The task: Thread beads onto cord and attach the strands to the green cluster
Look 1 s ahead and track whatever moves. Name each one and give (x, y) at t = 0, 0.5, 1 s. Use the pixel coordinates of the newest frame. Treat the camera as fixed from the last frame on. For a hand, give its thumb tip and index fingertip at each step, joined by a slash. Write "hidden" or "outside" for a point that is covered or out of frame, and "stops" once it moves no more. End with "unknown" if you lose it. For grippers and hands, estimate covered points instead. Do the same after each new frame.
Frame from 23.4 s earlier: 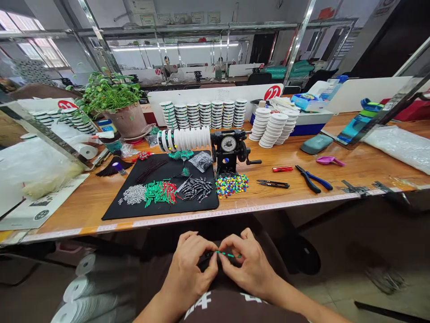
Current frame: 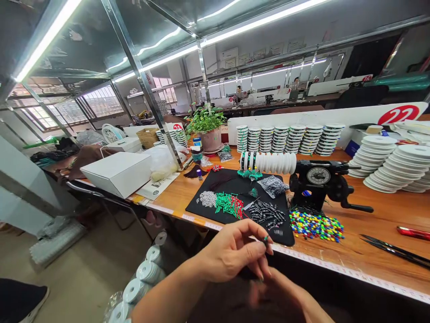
cord with green beads: (265, 240) (162, 199) (254, 247)
left hand: (264, 239)/(264, 240) (151, 187)/(154, 184) (254, 230)/(252, 238)

